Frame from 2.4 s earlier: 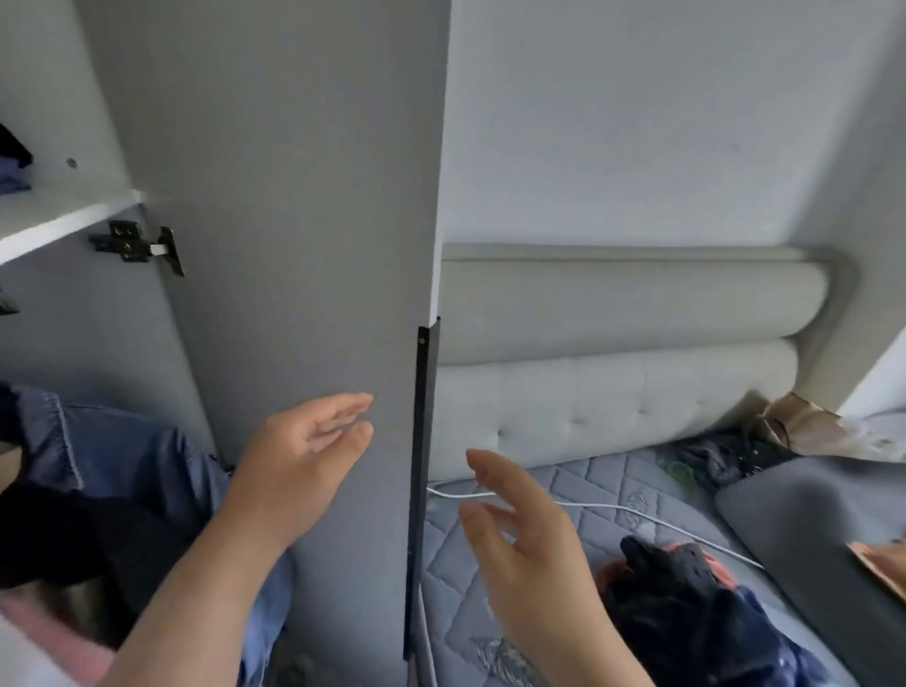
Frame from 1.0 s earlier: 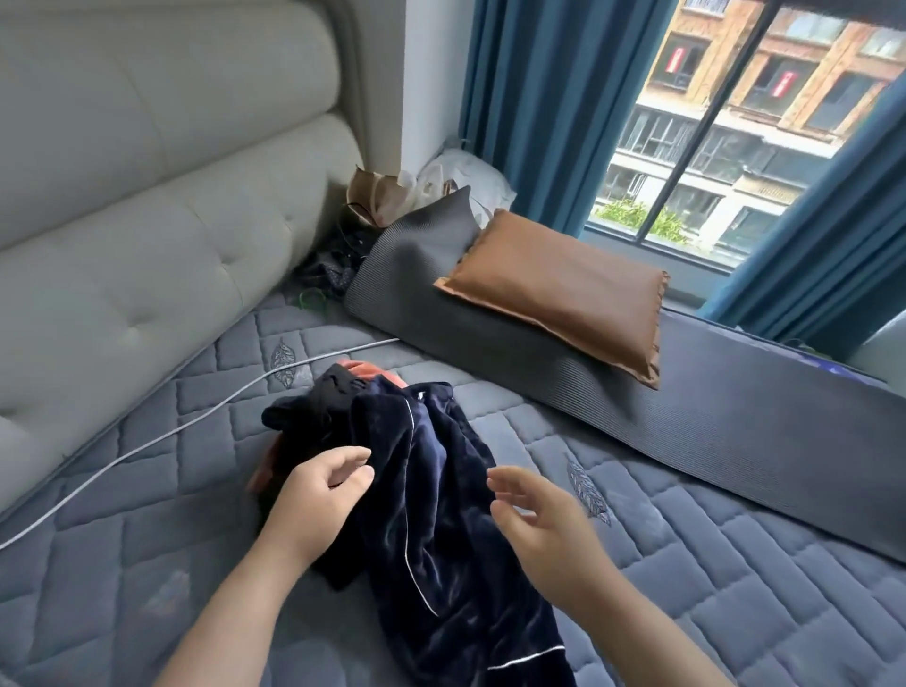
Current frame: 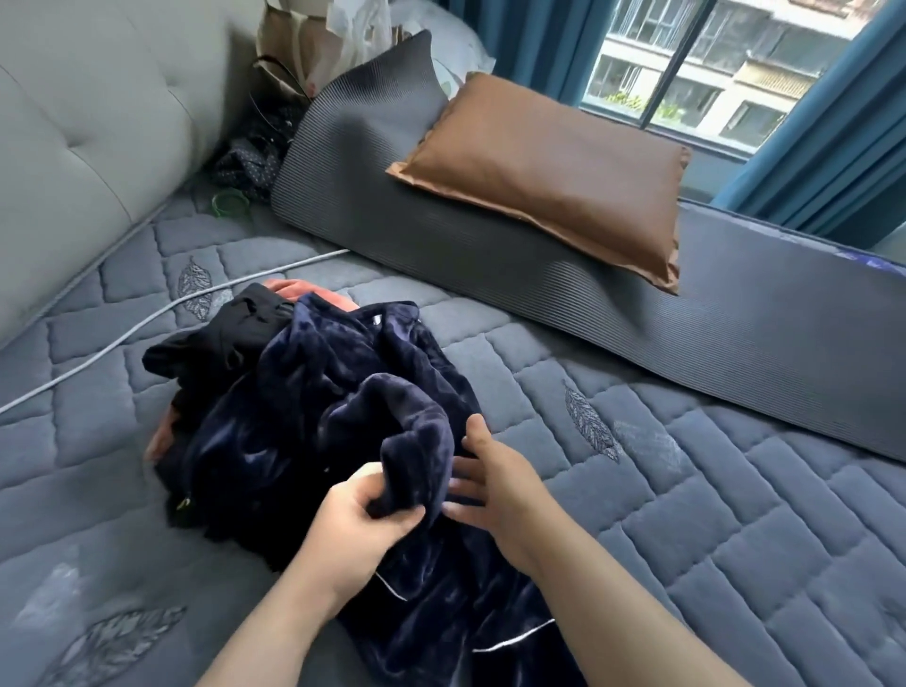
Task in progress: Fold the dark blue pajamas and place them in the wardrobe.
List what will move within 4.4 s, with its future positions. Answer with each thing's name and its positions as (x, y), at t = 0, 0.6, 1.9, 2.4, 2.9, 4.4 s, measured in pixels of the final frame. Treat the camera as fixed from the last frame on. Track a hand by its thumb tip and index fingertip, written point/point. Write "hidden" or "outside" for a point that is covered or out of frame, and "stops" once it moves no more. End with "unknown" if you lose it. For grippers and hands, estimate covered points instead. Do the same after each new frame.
dark blue velvet pajama top: (403, 475) (432, 527) outside hidden hidden hidden
left hand: (420, 512)/(423, 496) outside/(471, 639) unknown
right hand: (459, 418)/(438, 447) (518, 593)/(518, 615) outside unknown

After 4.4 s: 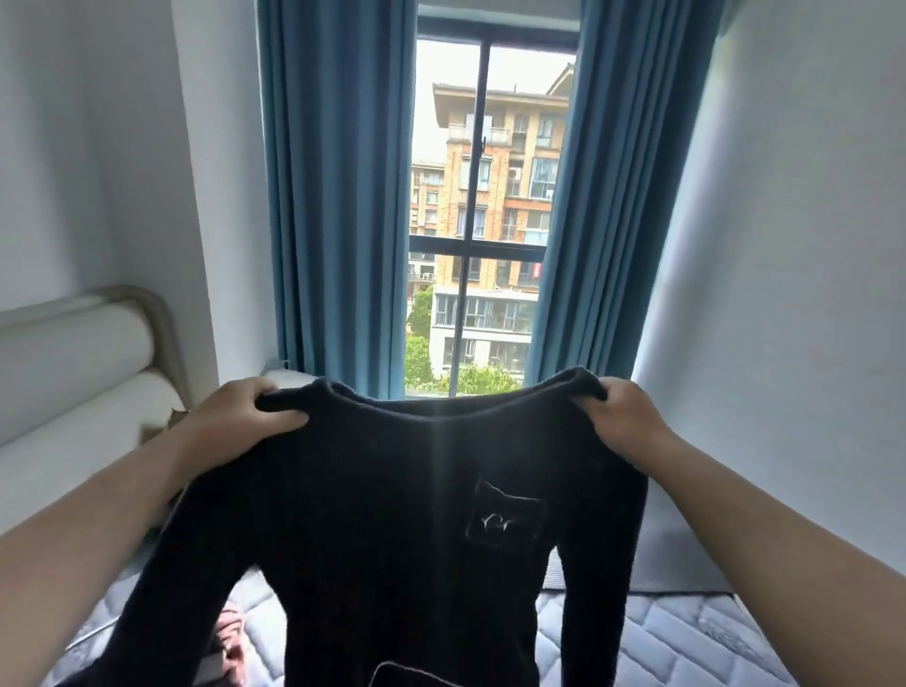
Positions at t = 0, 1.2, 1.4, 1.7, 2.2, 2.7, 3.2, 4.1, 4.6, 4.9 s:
dark blue velvet pajama top: (418, 567) (792, 620) (743, 618) (651, 674) (563, 679) outside outside outside outside outside
left hand: (306, 407)/(288, 419) (620, 465)/(586, 475) (588, 471)/(570, 485) (525, 600)/(521, 607) (469, 605)/(483, 604) (461, 612)/(456, 622) (463, 609)/(458, 601) outside outside outside
right hand: (566, 383)/(573, 412) (895, 462)/(874, 481) (823, 480)/(808, 491) (759, 615)/(750, 617) (627, 615)/(633, 624) (588, 622)/(594, 633) (577, 612)/(586, 616) outside outside outside

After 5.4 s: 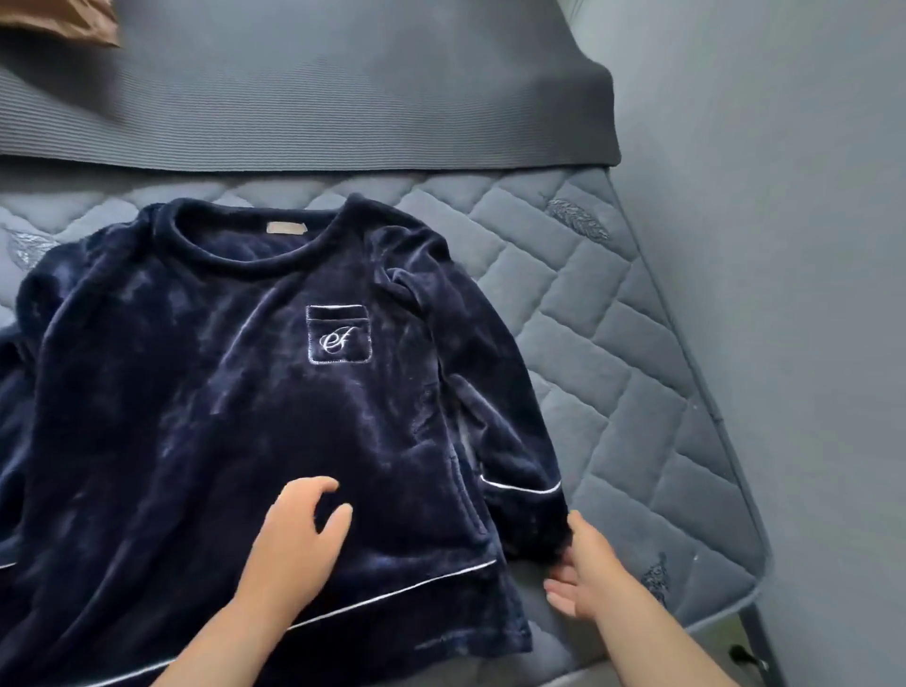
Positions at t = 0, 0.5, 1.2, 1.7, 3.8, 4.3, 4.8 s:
dark blue velvet pajama top: (248, 439) (351, 386) (364, 368) (396, 373) (264, 420) (262, 420) (277, 412)
left hand: (343, 510)/(340, 486) (491, 322)/(487, 324) (494, 312)/(448, 306) (467, 273)/(470, 255) unknown
right hand: (559, 517)/(546, 544) (720, 425)/(700, 396) (697, 435)/(693, 432) (694, 403)/(689, 404) (392, 330)/(408, 296) (449, 304)/(439, 304) (481, 325)/(486, 316)

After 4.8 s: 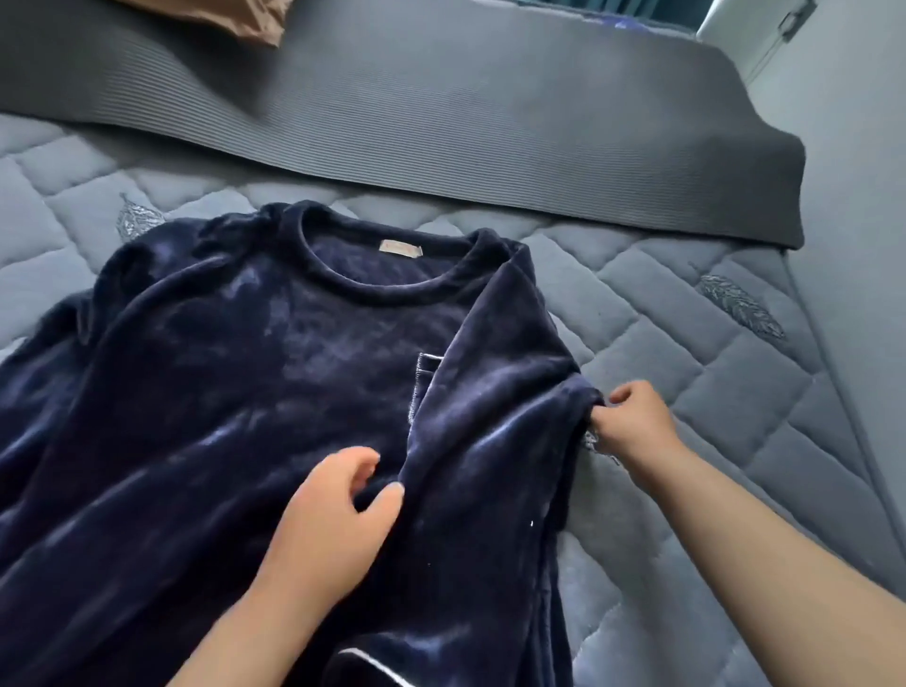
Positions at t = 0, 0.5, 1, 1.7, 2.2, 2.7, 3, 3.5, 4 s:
dark blue velvet pajama top: (311, 460) (325, 377) (377, 543) (314, 533) (321, 475) (389, 472) (426, 452) (344, 472) (293, 491)
left hand: (403, 485)/(390, 463) (501, 335)/(482, 339) (484, 321)/(475, 321) outside/(483, 642) (483, 590)/(455, 609) (556, 279)/(529, 289) (554, 261)/(536, 270) (521, 487)/(530, 456) (291, 602)/(305, 564)
right hand: (591, 415)/(602, 405) (506, 599)/(488, 574) outside (528, 614)/(514, 589) (564, 384)/(550, 397) (564, 389)/(542, 400) (596, 388)/(571, 411) (597, 445)/(627, 428) (393, 462)/(385, 424)

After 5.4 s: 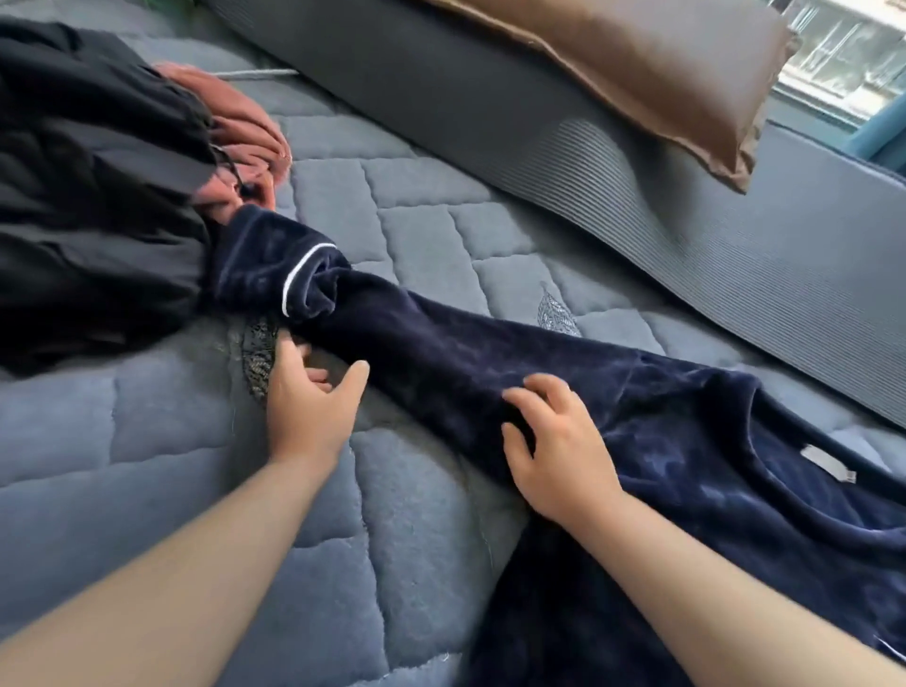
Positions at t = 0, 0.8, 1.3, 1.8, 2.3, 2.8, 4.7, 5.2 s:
dark blue velvet pajama top: (679, 510) (620, 542) (885, 679) outside outside outside outside outside
left hand: (365, 368)/(313, 339) (395, 387)/(342, 360) (585, 509)/(653, 556) (665, 665)/(660, 645) (566, 597)/(595, 619) (565, 464)/(564, 465) (580, 528)/(594, 546) outside
right hand: (508, 431)/(508, 396) (473, 289)/(452, 260) outside outside outside (654, 394)/(634, 414) outside outside

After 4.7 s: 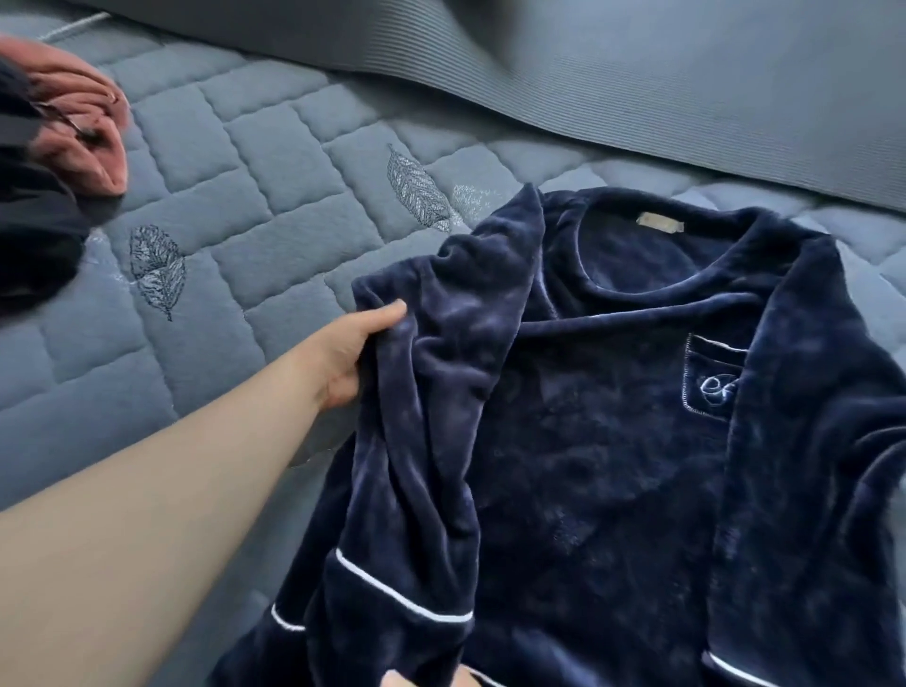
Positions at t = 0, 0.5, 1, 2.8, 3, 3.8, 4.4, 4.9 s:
dark blue velvet pajama top: (602, 475) (607, 495) (608, 500) hidden (588, 507) (731, 572) (726, 508) (503, 440)
left hand: (416, 312)/(438, 326) (330, 602)/(337, 584) (317, 653)/(299, 652) unknown
right hand: (198, 653)/(193, 620) (418, 670)/(386, 631) outside/(390, 682) unknown

